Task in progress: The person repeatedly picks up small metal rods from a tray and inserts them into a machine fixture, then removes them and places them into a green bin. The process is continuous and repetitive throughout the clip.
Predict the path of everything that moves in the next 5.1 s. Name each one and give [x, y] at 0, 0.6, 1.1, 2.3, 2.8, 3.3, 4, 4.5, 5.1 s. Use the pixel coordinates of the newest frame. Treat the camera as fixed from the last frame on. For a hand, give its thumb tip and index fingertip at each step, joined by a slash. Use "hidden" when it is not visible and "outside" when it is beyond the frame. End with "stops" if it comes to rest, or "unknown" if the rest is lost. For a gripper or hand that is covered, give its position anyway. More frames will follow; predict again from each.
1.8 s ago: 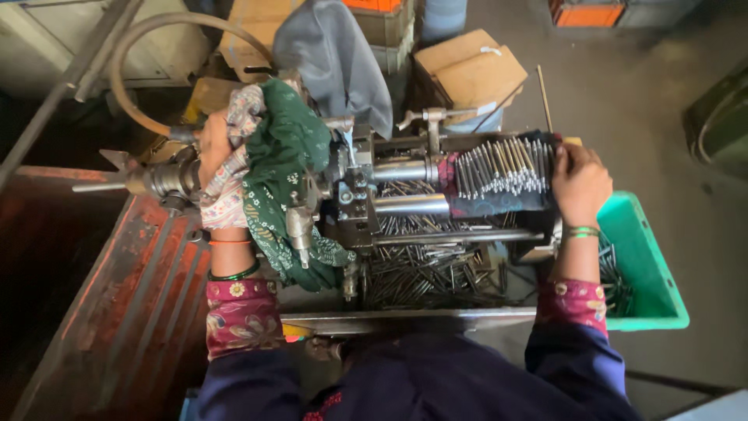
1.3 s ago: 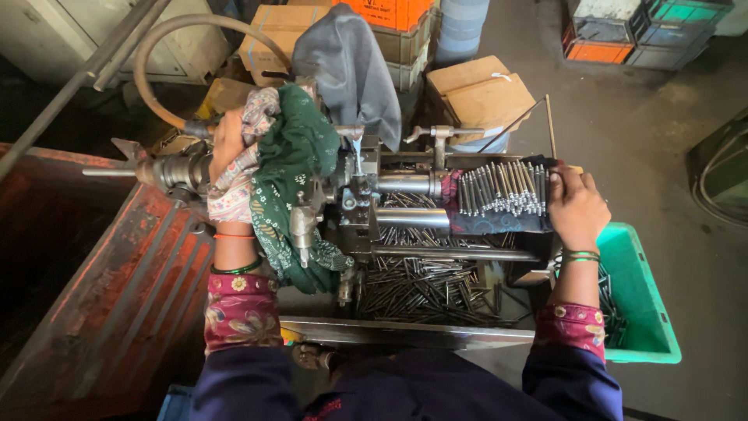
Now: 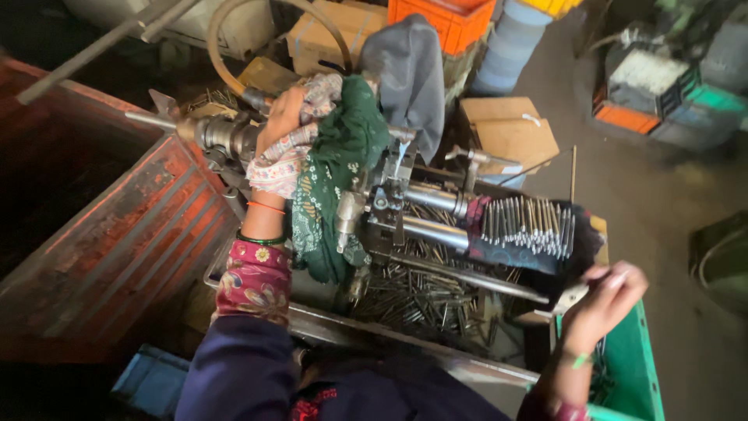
right hand: [611, 276]/[607, 273] [439, 326]/[441, 313] [439, 320]/[441, 308] stops

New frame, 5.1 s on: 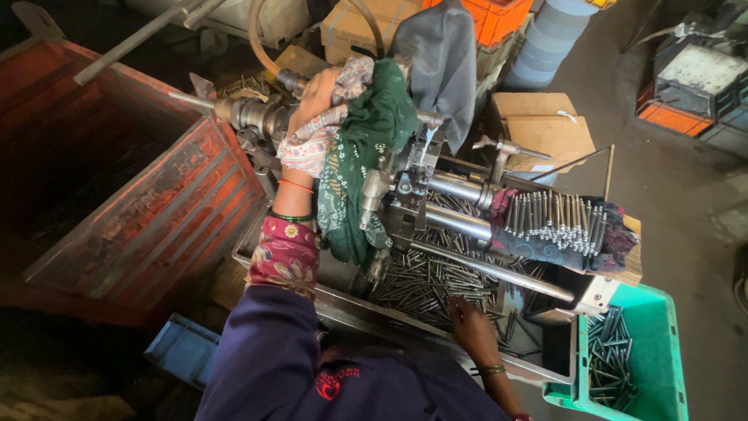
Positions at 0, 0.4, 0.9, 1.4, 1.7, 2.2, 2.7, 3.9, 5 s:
small steel rod: hidden hidden hidden hidden [444, 285] [444, 180] [429, 178] hidden hidden
right hand: [452, 306]/[452, 299] [453, 308]/[451, 299] [452, 308]/[452, 299] [454, 307]/[456, 297] [445, 290]/[444, 282] [440, 182]/[444, 179] [438, 175]/[442, 179] [448, 187]/[435, 168] [443, 198]/[439, 171]

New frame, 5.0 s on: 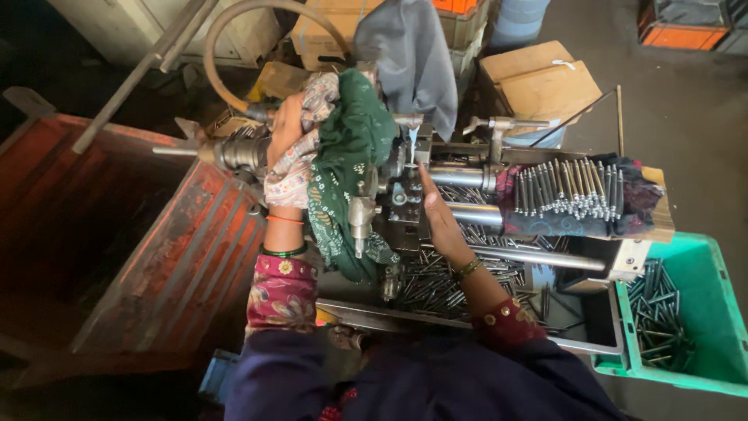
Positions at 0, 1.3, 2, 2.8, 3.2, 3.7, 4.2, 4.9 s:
small steel rod: hidden hidden hidden [636, 183] [506, 163] [457, 170] [462, 165] [461, 162]
left hand: [327, 118]/[310, 94] [330, 116]/[312, 91] [332, 113]/[314, 93] [327, 116]/[312, 94] [328, 125]/[311, 102] [322, 126]/[305, 103] [319, 107]/[301, 102] [326, 103]/[301, 99]
right hand: [433, 195]/[424, 165] [492, 194]/[494, 172] [627, 173]/[631, 171] [643, 171]/[646, 177] [506, 165]/[507, 165] [444, 170]/[444, 174] [449, 166]/[448, 168] [446, 164]/[445, 166]

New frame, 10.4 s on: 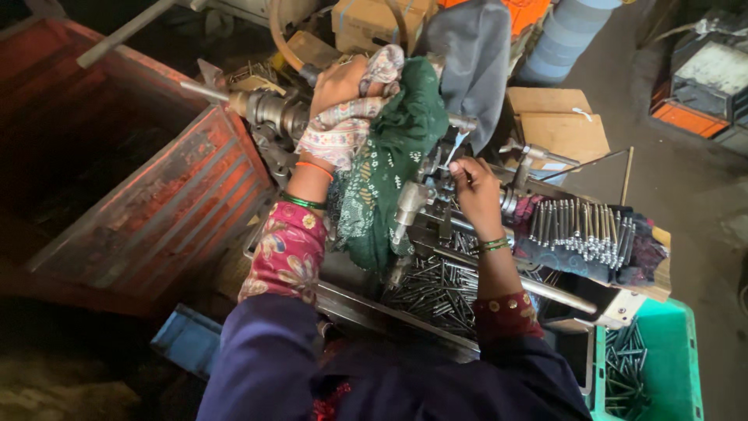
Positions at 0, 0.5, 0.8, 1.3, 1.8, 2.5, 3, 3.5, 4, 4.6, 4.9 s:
small steel rod: [449, 168] [447, 167] [446, 167] [444, 167] [443, 167] [444, 168] [477, 163] [460, 170] hidden hidden hidden
right hand: [452, 164]/[455, 165] [450, 164]/[454, 163] [450, 164]/[454, 163] [449, 165]/[452, 164] [448, 165]/[453, 167] [449, 165]/[454, 173] [498, 172]/[490, 171] [484, 177]/[477, 170] [471, 178]/[454, 163] [466, 192]/[458, 166] [466, 194]/[458, 166]

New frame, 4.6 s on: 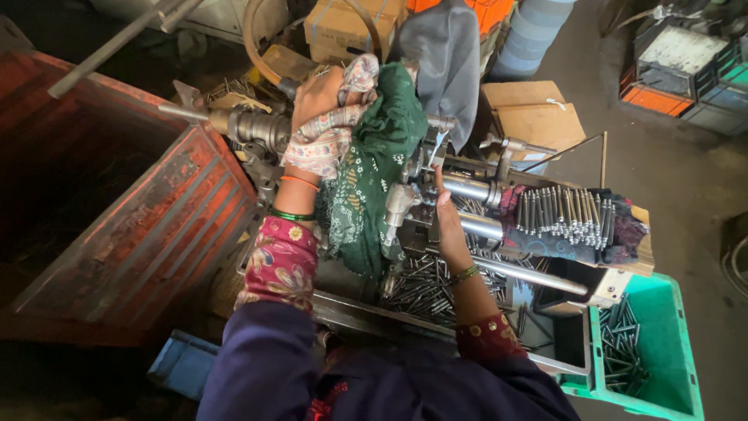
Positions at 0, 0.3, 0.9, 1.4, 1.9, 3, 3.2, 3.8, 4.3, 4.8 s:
left hand: [372, 91]/[347, 89] [368, 87]/[344, 87] [371, 90]/[348, 86] [373, 90]/[348, 85] [375, 92]/[350, 90] [374, 91]/[348, 89] [376, 93]/[349, 90] [375, 90]/[357, 86] [370, 87]/[348, 91] [355, 103]/[340, 78]
right hand: [448, 191]/[439, 167] [448, 193]/[439, 167] [448, 195]/[439, 168] [450, 195]/[441, 168] [455, 197]/[442, 168] [454, 197]/[441, 168] [452, 198]/[441, 170] [513, 220]/[516, 204] [644, 209]/[643, 206] [608, 222]/[614, 221]

